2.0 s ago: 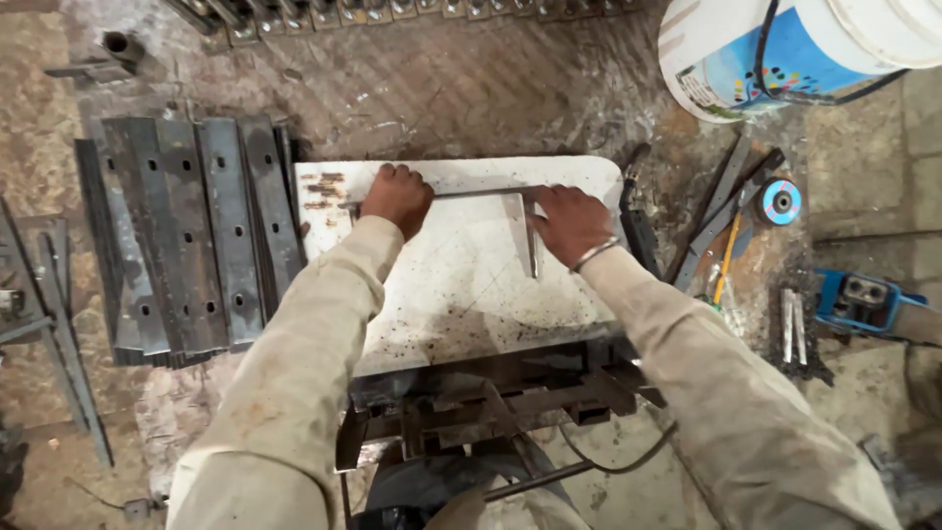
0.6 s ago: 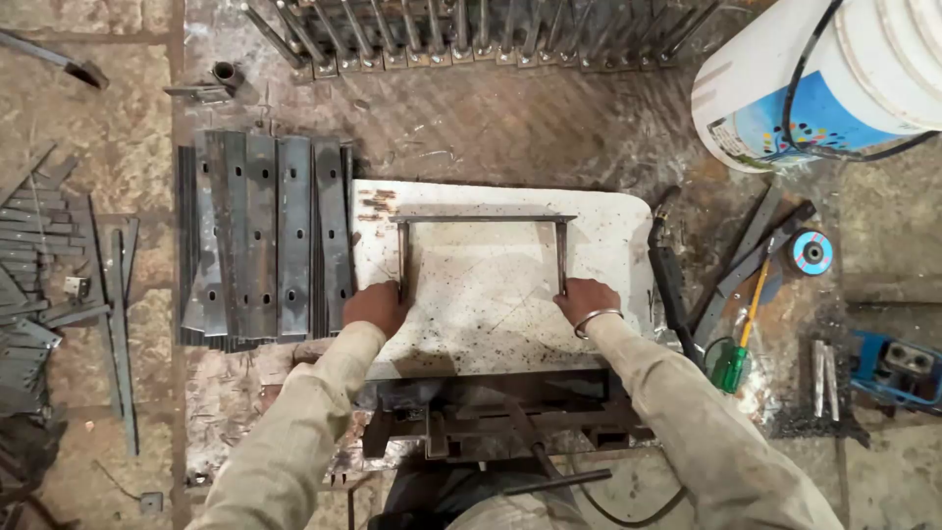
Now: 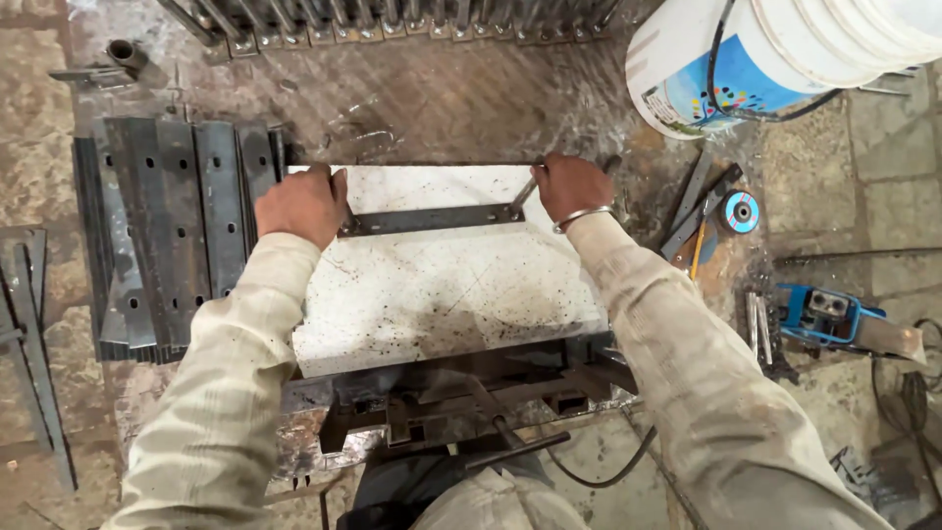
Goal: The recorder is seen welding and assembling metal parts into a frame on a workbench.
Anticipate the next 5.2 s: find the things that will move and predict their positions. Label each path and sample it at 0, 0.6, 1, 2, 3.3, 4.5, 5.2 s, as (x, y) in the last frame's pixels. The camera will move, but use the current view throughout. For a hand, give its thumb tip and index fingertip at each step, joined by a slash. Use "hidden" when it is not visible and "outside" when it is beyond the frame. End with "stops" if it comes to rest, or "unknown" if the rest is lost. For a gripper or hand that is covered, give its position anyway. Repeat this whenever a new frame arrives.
steel bracket with two welded rods: (434, 219) (431, 206) (423, 159) outside outside stops
left hand: (342, 175)/(324, 189) (343, 166)/(322, 185) (319, 177)/(305, 184) unknown
right hand: (533, 170)/(548, 173) (536, 166)/(553, 168) (532, 154)/(550, 157) outside (729, 215)/(712, 212) (606, 383)/(615, 358) (540, 399)/(551, 362)

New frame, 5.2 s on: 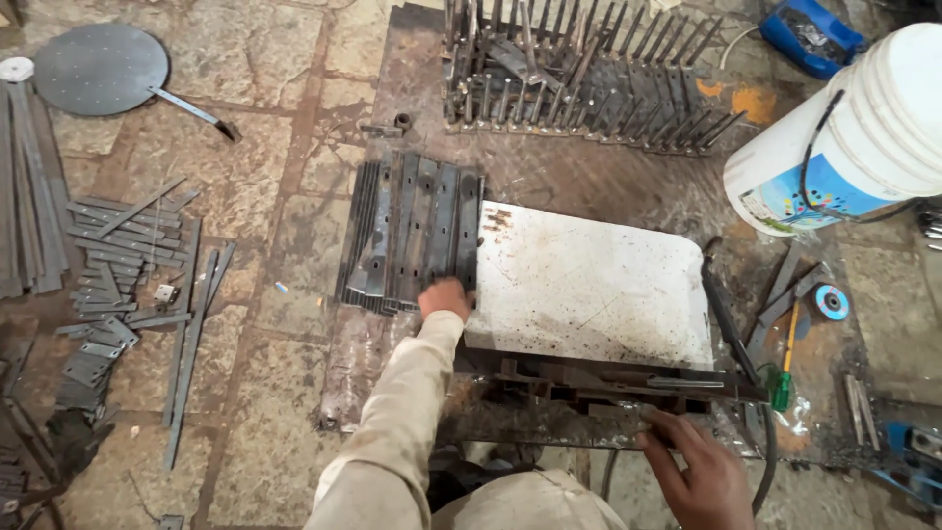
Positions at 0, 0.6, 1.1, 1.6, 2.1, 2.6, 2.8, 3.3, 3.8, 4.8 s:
flat steel bar with three holes: (445, 224) (439, 217) (406, 219) (491, 275) (668, 377) (673, 337) (640, 331) (602, 327) (585, 370) (584, 389)
left hand: (471, 291)/(449, 287) (472, 288)/(454, 286) (371, 249)/(366, 257) (412, 287)/(414, 292) (532, 339)/(535, 350) (541, 291)/(542, 284) (530, 312)/(533, 282) (543, 342)/(547, 312) (528, 373)/(516, 373) (531, 380)/(520, 383)
right hand: (644, 437)/(651, 413) (653, 459)/(663, 436) (703, 463)/(710, 436) (752, 428)/(750, 402) (770, 375)/(754, 363) (792, 357)/(775, 356) (724, 373)/(724, 348) (670, 343)/(657, 325) (643, 377)/(637, 374) (642, 395)/(636, 392)

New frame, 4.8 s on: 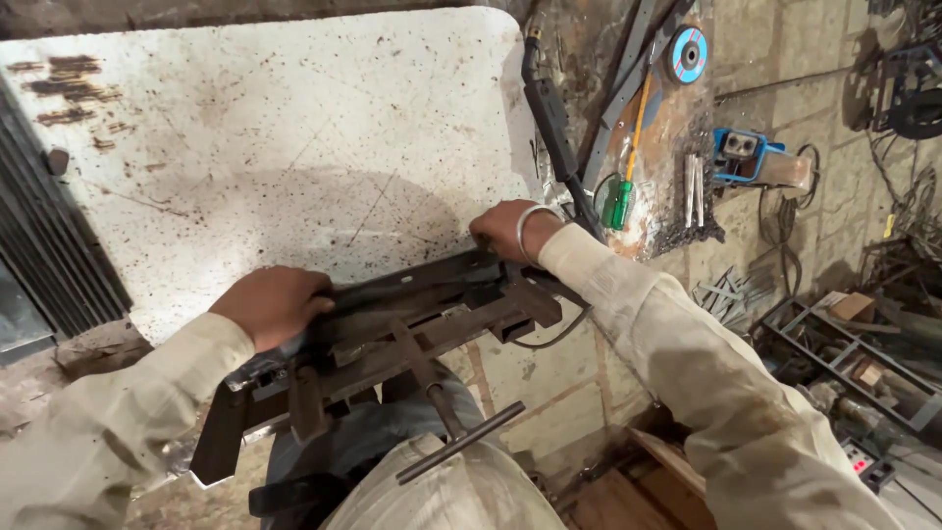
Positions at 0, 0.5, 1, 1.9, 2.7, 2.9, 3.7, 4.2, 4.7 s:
flat steel bar with three holes: (409, 284) (409, 285) (426, 281) (423, 288) (423, 192) (439, 172) (415, 195) (417, 203) (425, 186)
T-handle clamp screw: (461, 442) (461, 442) (461, 442) (461, 442) (453, 243) (478, 241) (449, 236) (495, 265) (503, 249)
left hand: (330, 303)/(320, 301) (342, 305)/(329, 297) (339, 303)/(351, 296) outside (372, 150)/(375, 126) (349, 161)/(361, 160) (380, 182)/(385, 177) (386, 194)/(397, 189) (378, 196)/(387, 192)
right hand: (491, 247)/(485, 241) (494, 250)/(484, 245) (501, 251)/(494, 247) (548, 332)/(552, 321) (411, 269)/(468, 239) (408, 278)/(474, 252) (387, 252)/(468, 244) (390, 260)/(431, 247) (371, 212)/(398, 199)

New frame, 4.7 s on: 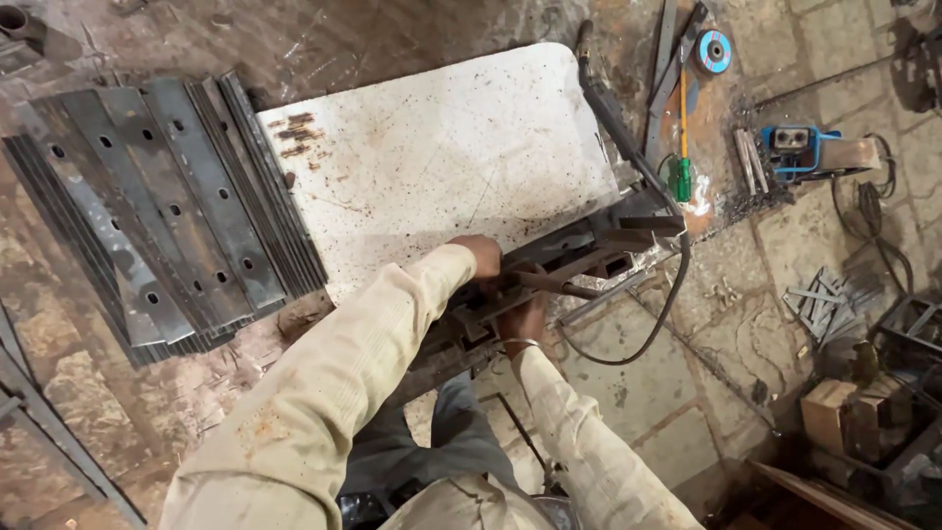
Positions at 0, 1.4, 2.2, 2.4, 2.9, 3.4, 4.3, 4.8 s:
flat steel bar with three holes: (523, 259) (532, 235) (535, 226) (537, 223) (539, 220) (535, 221) (578, 272) (578, 272)
T-handle clamp screw: (606, 294) (626, 303) (634, 302) (617, 289) (647, 300) (672, 326) (885, 409) (885, 409)
left hand: (490, 274)/(492, 270) (495, 248)/(496, 244) (493, 241)/(496, 237) (494, 240)/(497, 236) (495, 233)/(496, 232) (488, 231)/(492, 227) (620, 269)/(554, 224) (596, 302)/(562, 269)
right hand: (492, 287)/(512, 274) (577, 499)/(578, 375) (669, 313)/(634, 273) (603, 293)/(624, 241) (649, 320)/(629, 278) (602, 319)/(650, 297) (647, 436)/(658, 424) (704, 346)/(712, 325)

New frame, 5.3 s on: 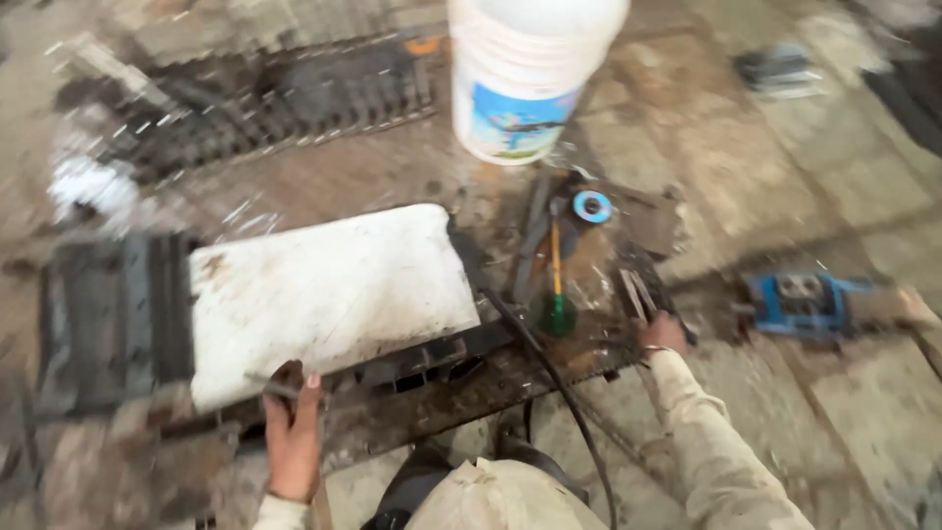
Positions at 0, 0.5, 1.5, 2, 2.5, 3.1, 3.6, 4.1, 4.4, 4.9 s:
short shiny steel rod: (633, 294) (617, 262) outside (169, 479) (157, 409) stops
short shiny steel rod: (643, 293) (619, 258) outside (275, 494) (385, 323) (395, 295) (392, 306) (383, 327) (375, 334) (353, 337)
short dark square steel tube: hidden hidden hidden hidden (425, 326) (436, 326) (443, 325) (471, 353) (467, 334) (388, 316)
left hand: (307, 379)/(281, 369) (387, 442)/(381, 435) (295, 513)/(311, 510) (193, 478)/(201, 475) (375, 351)/(361, 345) (399, 308)/(386, 297) (399, 306)/(385, 299) (411, 318)/(391, 313) stops
right hand: (634, 319)/(658, 318) (619, 280)/(643, 268) (415, 448)/(430, 430) (468, 429)/(468, 408) (437, 316)/(437, 302) (396, 311)/(395, 296) (458, 345)/(444, 320) (474, 365)/(468, 337) (476, 343)/(465, 327) (401, 318)/(385, 302)

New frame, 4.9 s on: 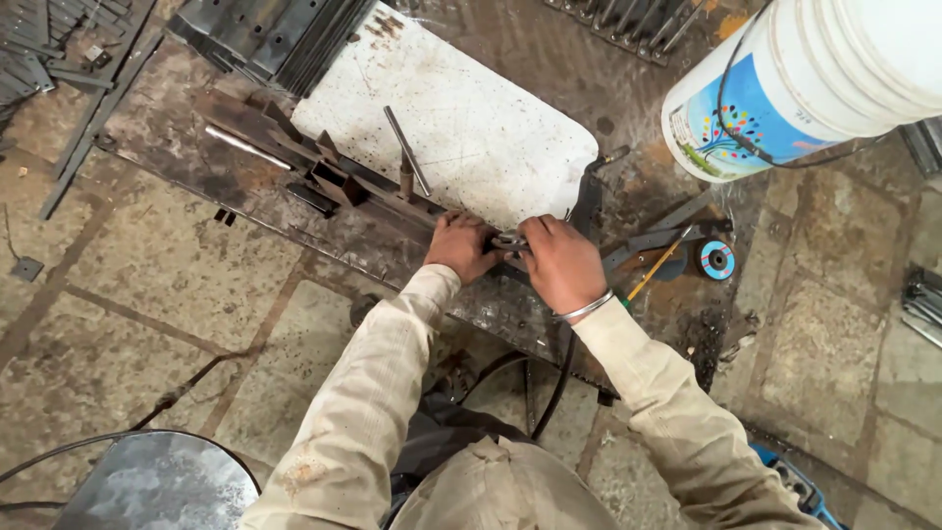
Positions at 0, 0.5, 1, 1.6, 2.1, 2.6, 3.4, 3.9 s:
short dark square steel tube: (508, 241) (557, 219) stops
black welding torch with cable: (589, 199) (589, 199) (589, 199) (671, 323) (557, 382) (554, 340) (541, 325) (538, 326)
left hand: (507, 256)/(494, 238) (508, 266)/(493, 233) (489, 283)/(487, 238) (502, 274)/(496, 228) (519, 261)/(513, 226) (523, 259)/(510, 227) (517, 261)/(517, 229) (519, 264)/(522, 232)
right hand: (522, 256)/(526, 232) (521, 262)/(544, 222) (582, 256)/(626, 240) (636, 340)/(663, 328) (544, 410)/(569, 397) (545, 360)/(543, 365) (532, 342)/(534, 357) (529, 341)/(534, 355)

